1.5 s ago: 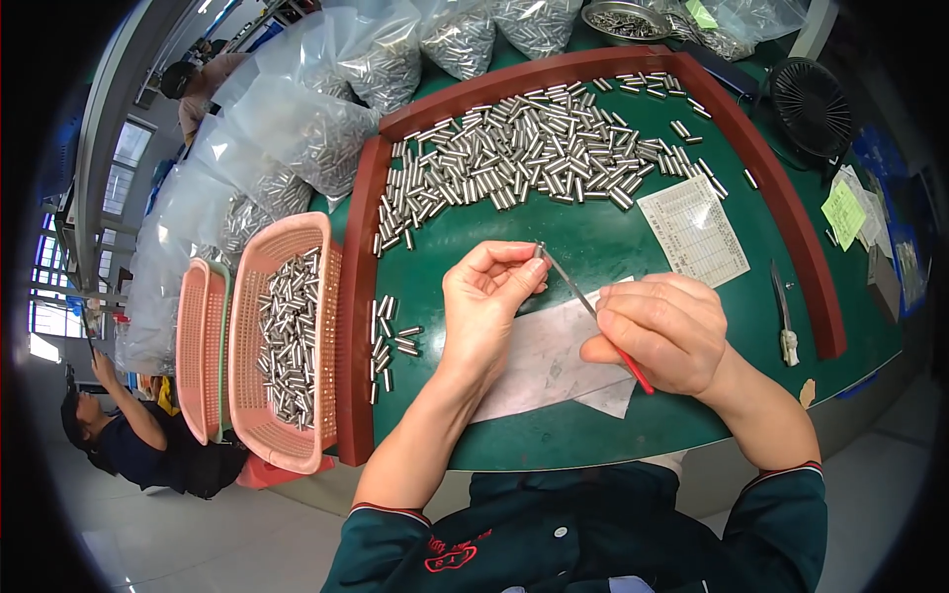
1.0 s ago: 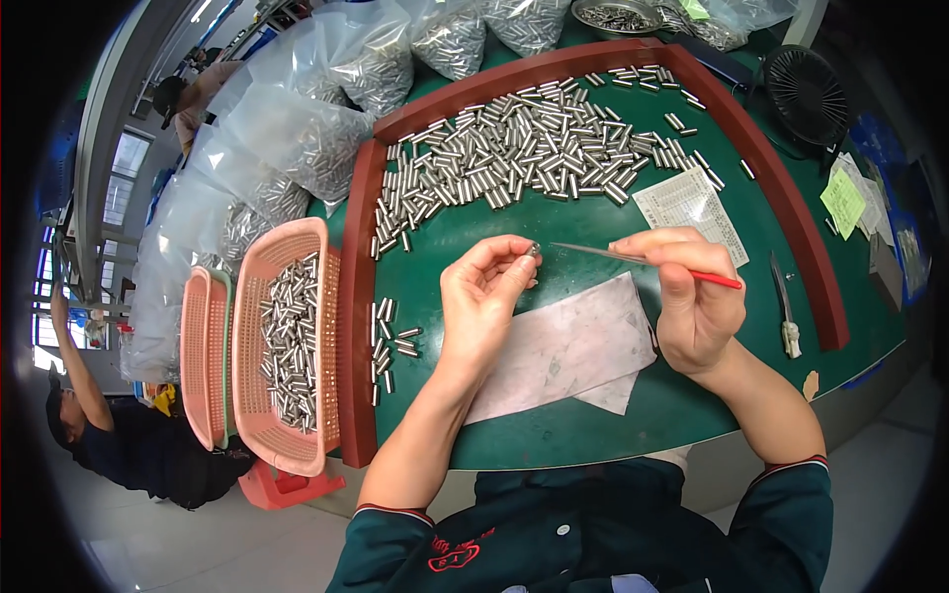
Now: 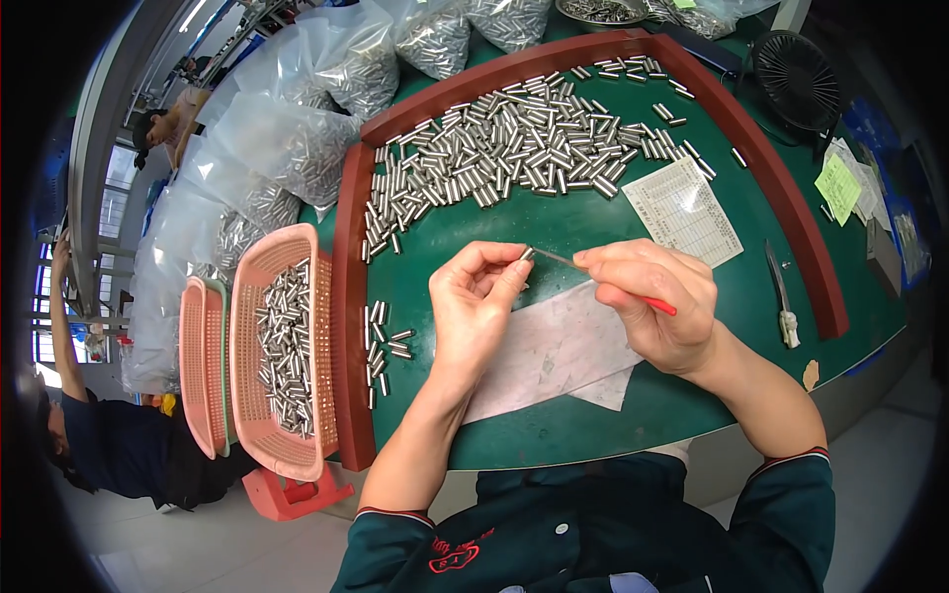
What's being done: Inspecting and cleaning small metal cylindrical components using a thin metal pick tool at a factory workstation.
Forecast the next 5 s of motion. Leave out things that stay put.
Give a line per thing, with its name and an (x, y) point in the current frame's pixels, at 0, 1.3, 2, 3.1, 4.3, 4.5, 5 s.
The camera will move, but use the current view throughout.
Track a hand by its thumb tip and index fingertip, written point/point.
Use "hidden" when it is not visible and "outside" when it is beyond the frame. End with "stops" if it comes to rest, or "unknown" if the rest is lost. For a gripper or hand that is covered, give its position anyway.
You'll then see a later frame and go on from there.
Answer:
thin metal pick with red handle: (605, 277) (625, 272) (635, 271) (617, 279) (678, 201) (668, 198) (647, 200)
left hand: (522, 262)/(519, 253) (503, 250)/(509, 241) (511, 253)/(525, 250) (503, 253)/(511, 251) (557, 305)/(557, 297) (559, 320)/(557, 317) (554, 313)/(550, 313)
right hand: (580, 292)/(599, 270) (615, 288)/(636, 266) (613, 287)/(639, 270) (591, 294)/(615, 272) (670, 193)/(668, 179) (663, 191)/(673, 189) (652, 190)/(667, 191)

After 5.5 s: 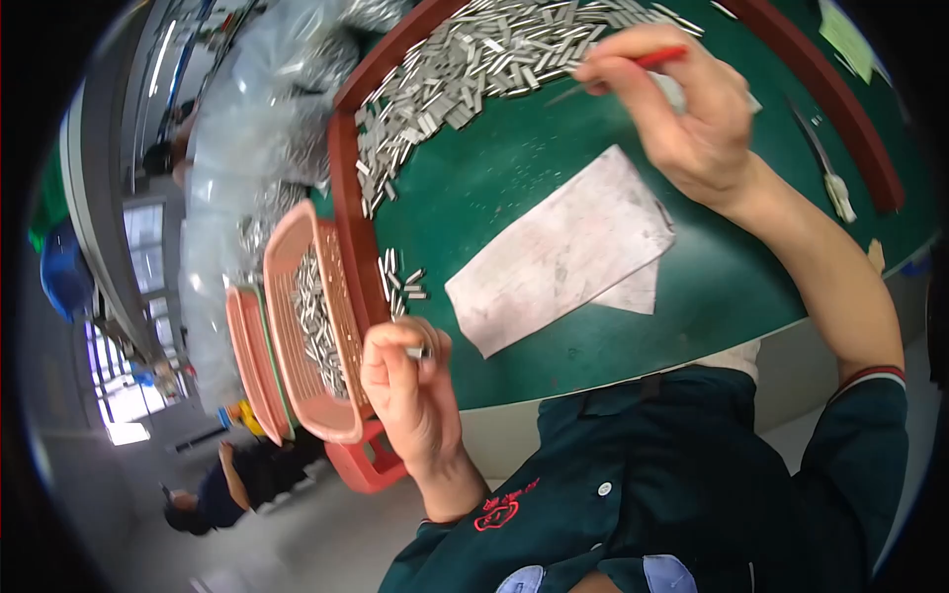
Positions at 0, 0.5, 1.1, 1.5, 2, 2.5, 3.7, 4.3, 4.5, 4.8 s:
thin metal pick with red handle: (611, 73) (602, 97) (604, 78) (606, 78) (608, 77) (603, 77) (608, 91) (583, 117) (577, 130) (565, 142)
small hollow metal cylinder: (417, 353) (483, 414) (499, 405) (497, 410) (497, 402) (486, 414) (440, 332) (472, 170) (478, 171) (486, 171)
left hand: (385, 346)/(413, 350) (469, 413)/(482, 422) (485, 403)/(495, 413) (483, 406)/(498, 417) (484, 400)/(499, 413) (472, 406)/(493, 425) (412, 341)/(429, 325) (467, 180)/(459, 166) (469, 182)/(466, 170) (474, 183)/(475, 171)
right hand: (601, 66)/(592, 58) (626, 71)/(601, 62) (624, 51)/(607, 54) (622, 51)/(606, 54) (621, 48)/(607, 50) (616, 51)/(604, 53) (611, 72)/(599, 69) (594, 116)/(589, 102) (581, 141)/(581, 116) (566, 164)/(571, 131)

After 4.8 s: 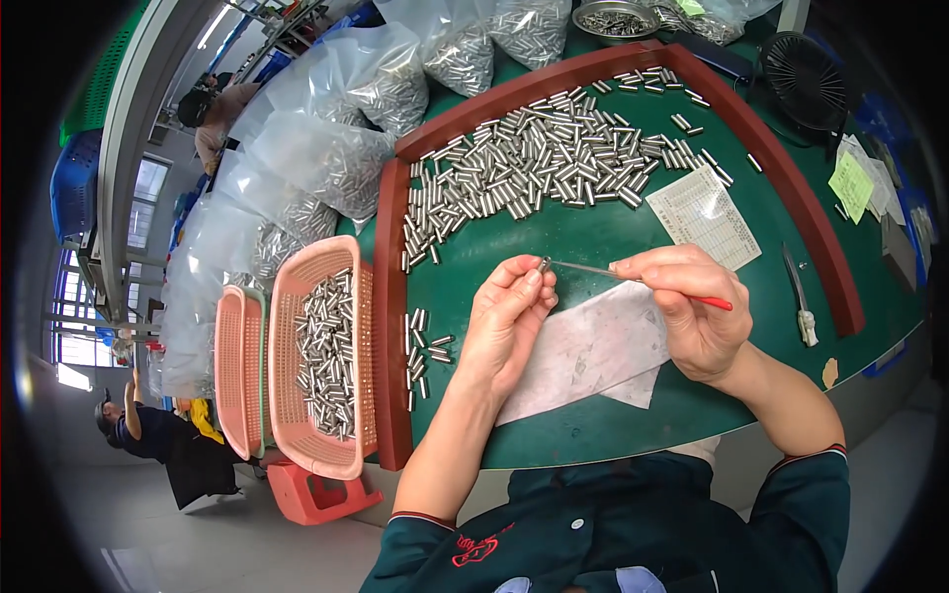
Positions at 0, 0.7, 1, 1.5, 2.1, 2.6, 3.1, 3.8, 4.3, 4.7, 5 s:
thin metal pick with red handle: (641, 279) (638, 294) (612, 317) (634, 273) (662, 232) (640, 254) (641, 270) (631, 290) (619, 297) (652, 268) (640, 264)
small hollow metal cylinder: (543, 267) (557, 278) (531, 269) (536, 272) (540, 280) (546, 282) (544, 280) (554, 284) (537, 275) stops
left hand: (531, 275)/(532, 265) (548, 284)/(545, 275) (527, 278)/(521, 269) (525, 276)/(526, 268) (531, 281)/(534, 275) (536, 282)/(539, 276) (532, 280)/(535, 274) (543, 286)/(543, 279) (528, 282)/(526, 275) (516, 273)/(517, 264) (521, 274)/(523, 266)
right hand: (637, 295)/(646, 272) (615, 317)/(635, 286) (608, 340)/(615, 329) (634, 275)/(641, 264) (683, 219)/(672, 211) (654, 237)/(644, 233) (646, 258)/(648, 251) (613, 301)/(635, 282) (607, 322)/(624, 307) (646, 269)/(661, 260) (643, 265)/(649, 256)

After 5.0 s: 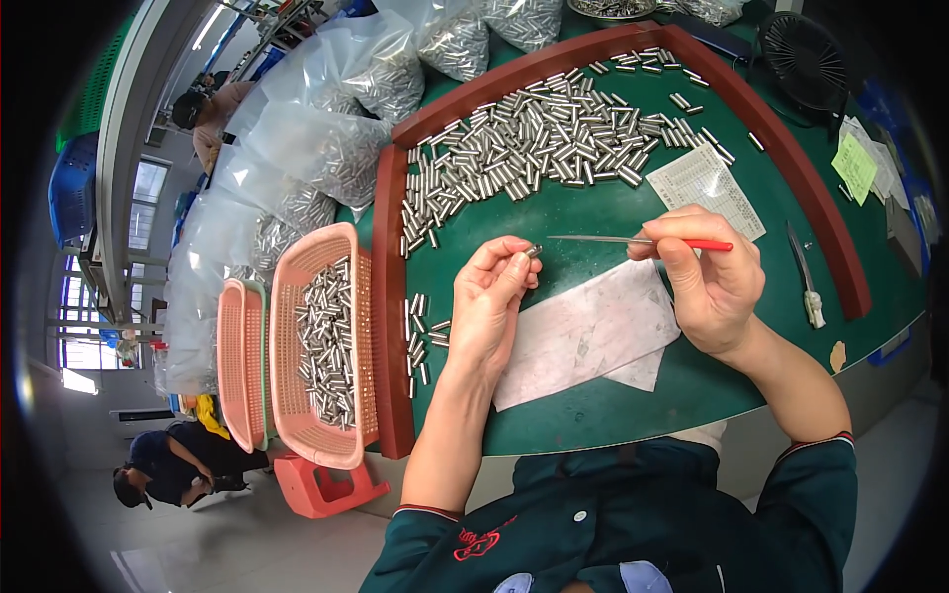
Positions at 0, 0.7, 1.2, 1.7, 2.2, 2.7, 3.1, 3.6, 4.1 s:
thin metal pick with red handle: (641, 240) (649, 236) (643, 238) (622, 258) (618, 268) (613, 264) (619, 285) (616, 290) (645, 265)
small hollow metal cylinder: (532, 252) (497, 246) (504, 244) (527, 249) (533, 248) (527, 248) (535, 253) (537, 250) (527, 257)
left hand: (521, 255)/(522, 247) (481, 245)/(495, 238) (485, 243)/(502, 241) (507, 245)/(524, 248) (517, 250)/(526, 252) (511, 248)/(523, 251) (520, 252)/(534, 254) (519, 251)/(529, 250) (529, 263)/(518, 249)
right hand: (644, 241)/(650, 232) (662, 237)/(661, 225) (657, 239)/(656, 228) (629, 267)/(635, 250) (614, 285)/(624, 267) (616, 274)/(630, 263) (608, 320)/(624, 296) (604, 328)/(624, 300) (648, 286)/(662, 265)

